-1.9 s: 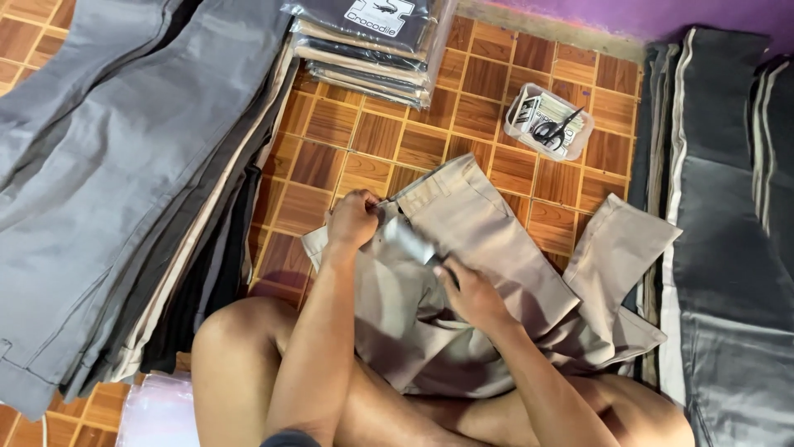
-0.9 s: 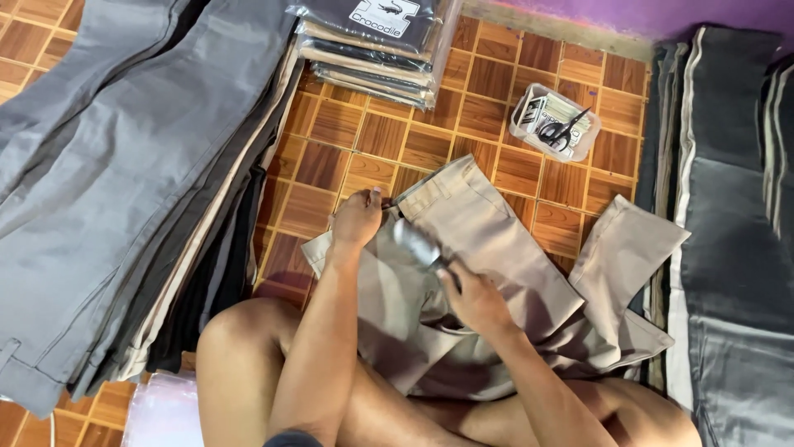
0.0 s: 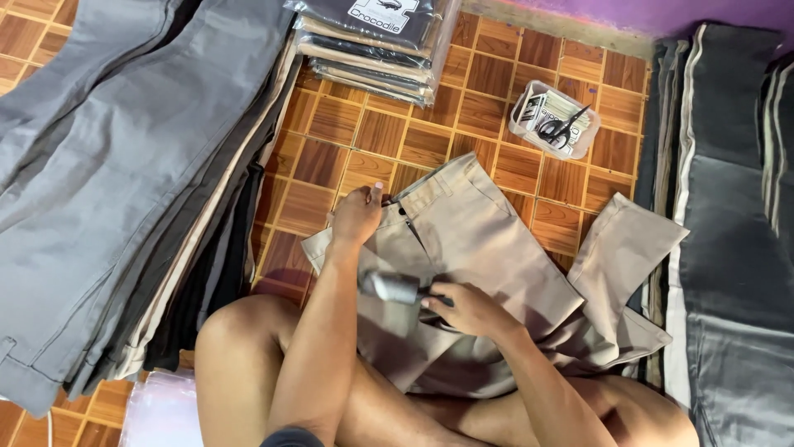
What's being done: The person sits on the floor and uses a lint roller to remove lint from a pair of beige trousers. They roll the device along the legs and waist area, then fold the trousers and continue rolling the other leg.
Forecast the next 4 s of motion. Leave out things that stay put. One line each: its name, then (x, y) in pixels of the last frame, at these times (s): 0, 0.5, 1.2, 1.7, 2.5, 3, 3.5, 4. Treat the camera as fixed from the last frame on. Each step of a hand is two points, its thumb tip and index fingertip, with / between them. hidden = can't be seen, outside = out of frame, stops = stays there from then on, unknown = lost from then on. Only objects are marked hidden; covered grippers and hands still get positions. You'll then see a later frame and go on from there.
gray lint roller: (404, 292) (416, 262) (406, 279) (410, 257) (413, 265) (400, 286) (496, 225) (488, 227)
left hand: (380, 185)/(375, 202) (384, 189)/(376, 205) (383, 189)/(378, 204) (367, 179)/(379, 198) (373, 182)/(380, 199) (373, 181)/(380, 202) (377, 255)/(375, 250) (385, 245)/(379, 244)
right hand: (427, 297)/(426, 296) (435, 282)/(436, 277) (430, 290)/(432, 284) (422, 288)/(431, 279) (422, 301)/(428, 294) (423, 310)/(428, 299) (498, 247)/(493, 265) (492, 250)/(487, 266)

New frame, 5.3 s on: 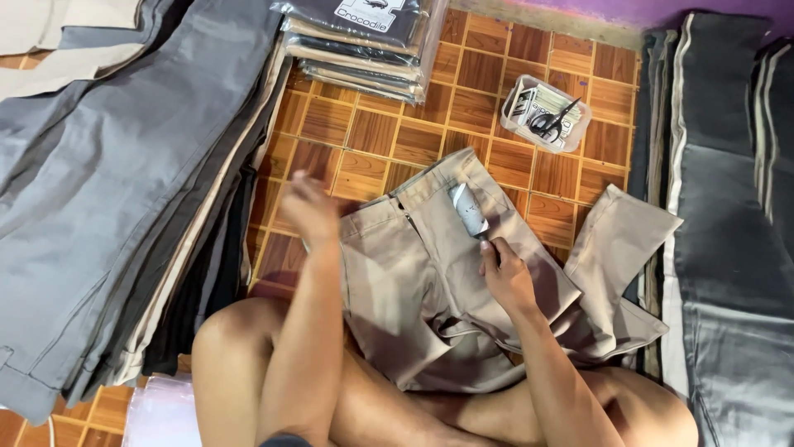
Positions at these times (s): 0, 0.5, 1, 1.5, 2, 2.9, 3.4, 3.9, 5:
beige trousers: (471, 293) (474, 310) (479, 332) (473, 321) (471, 313) (471, 312) (472, 311) (472, 311) (475, 292)
gray lint roller: (475, 222) (489, 276) (485, 307) (493, 297) (456, 245) (459, 219) (486, 204) (474, 206) (653, 115)
left hand: (316, 188)/(318, 188) (372, 261)/(371, 261) (440, 227)/(427, 225) (418, 196)/(405, 178) (410, 268)/(382, 246) (391, 267)/(381, 251) (395, 268)/(381, 252) (438, 206)/(436, 200) (423, 211)/(421, 190)
right hand: (485, 242)/(481, 260) (495, 296)/(493, 309) (497, 319)/(496, 328) (497, 311)/(500, 318) (472, 254)/(472, 260) (471, 245)/(472, 244) (497, 229)/(500, 234) (485, 227)/(485, 239) (665, 107)/(664, 109)

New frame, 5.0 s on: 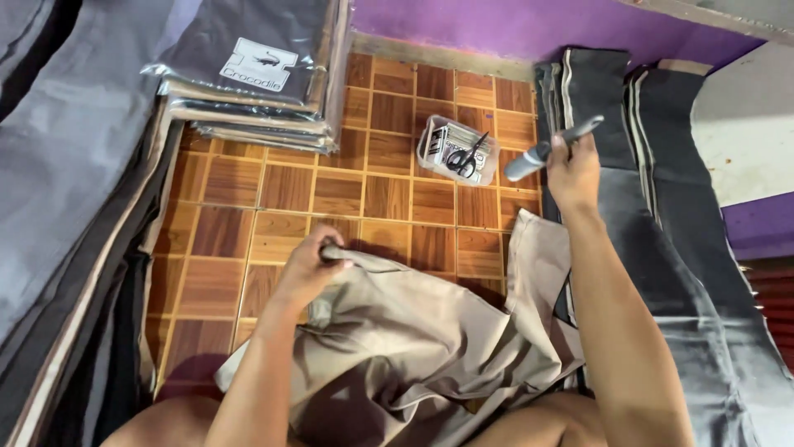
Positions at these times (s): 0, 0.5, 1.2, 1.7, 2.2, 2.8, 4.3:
beige trousers: (416, 341) (405, 340) (403, 222) (357, 342) (359, 320) (360, 296) (344, 278)
gray lint roller: (551, 148) (526, 154) stops
left hand: (350, 265)/(344, 244) (339, 249)/(338, 244) (158, 151)/(158, 155) (219, 344)/(226, 338) (322, 265)/(295, 234) (337, 276)/(310, 239) (307, 303)/(271, 245)
right hand: (559, 139)/(559, 140) (489, 224)/(492, 219) (706, 239)/(703, 220) (517, 357)/(522, 363) (437, 243)/(433, 237) (604, 228)/(618, 206) (516, 321)/(516, 300)

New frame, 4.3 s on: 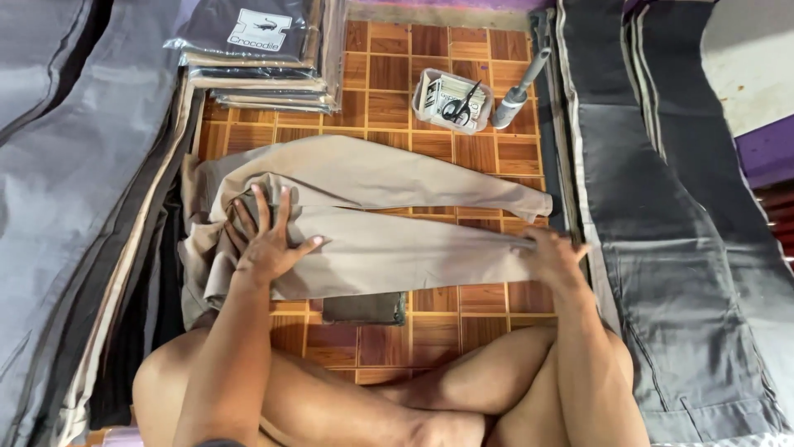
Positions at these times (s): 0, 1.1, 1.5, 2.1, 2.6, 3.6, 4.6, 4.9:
beige trousers: (354, 223) (361, 226) (372, 223) (370, 226) (370, 225) (345, 197) (343, 207) (343, 207)
gray lint roller: (517, 93) (517, 93) (517, 93) (517, 93) (517, 93) (517, 93) (468, 239) (429, 251)
left hand: (319, 242)/(285, 192) (380, 266)/(376, 223) (377, 234)/(372, 202) (349, 215)/(339, 204) (363, 215)/(359, 193) (401, 231)/(394, 194) (377, 225)/(379, 196) (389, 269)/(373, 213)
right hand: (518, 258)/(518, 240) (535, 217)/(530, 226) (556, 163)/(549, 173) (550, 196)/(556, 200) (543, 202)/(550, 197) (468, 219)/(491, 192) (462, 256)/(455, 258) (444, 270)/(440, 272)

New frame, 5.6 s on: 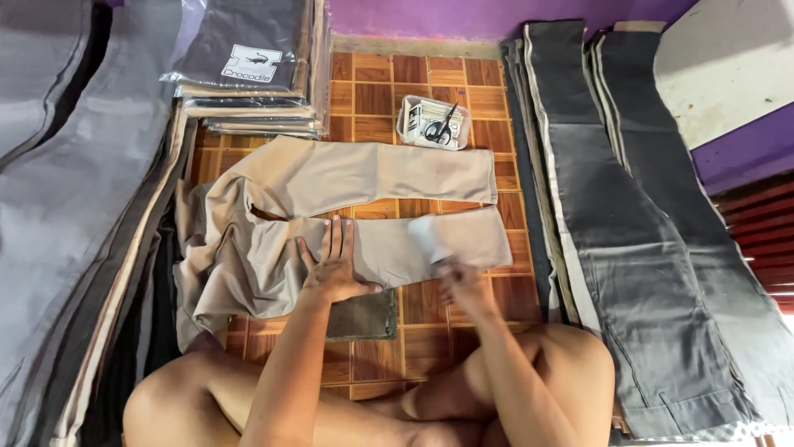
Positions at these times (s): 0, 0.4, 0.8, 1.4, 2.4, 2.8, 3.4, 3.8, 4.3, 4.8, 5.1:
gray lint roller: (437, 252) (393, 261) (483, 250) (497, 263) (444, 275) (407, 282) (419, 264) (495, 254) (485, 243) (412, 247) (500, 228)
right hand: (445, 275)/(440, 278) (405, 287)/(405, 286) (469, 268)/(468, 267) (483, 282)/(489, 279) (451, 295)/(454, 302) (424, 302)/(421, 301) (424, 292)/(426, 291) (480, 272)/(485, 274) (473, 265)/(478, 271) (428, 283)/(425, 276) (493, 248)/(501, 259)

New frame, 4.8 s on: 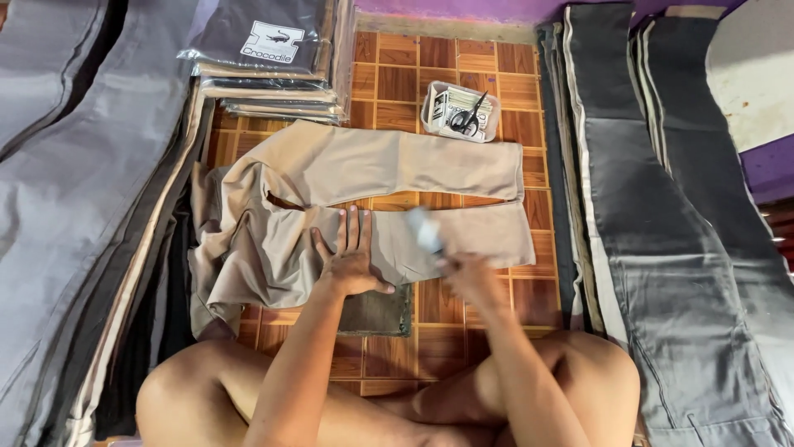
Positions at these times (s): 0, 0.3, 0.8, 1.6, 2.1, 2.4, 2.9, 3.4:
beige trousers: (351, 214) (351, 214) (351, 214) (400, 224) (397, 210) stops
gray lint roller: (432, 242) (525, 227) (524, 215) (526, 218) (532, 197) (402, 282) (407, 203) (409, 196)
left hand: (398, 291)/(367, 213) (398, 291)/(368, 214) (398, 257)/(373, 214) (371, 241)/(342, 213) (367, 278)/(332, 214) (361, 303)/(325, 221) stops
right hand: (448, 282)/(445, 274) (517, 248)/(524, 259) (520, 241)/(521, 243) (526, 237)/(527, 236) (527, 223)/(524, 221) (430, 286)/(426, 282) (431, 217)/(426, 208) (431, 211)/(432, 212)

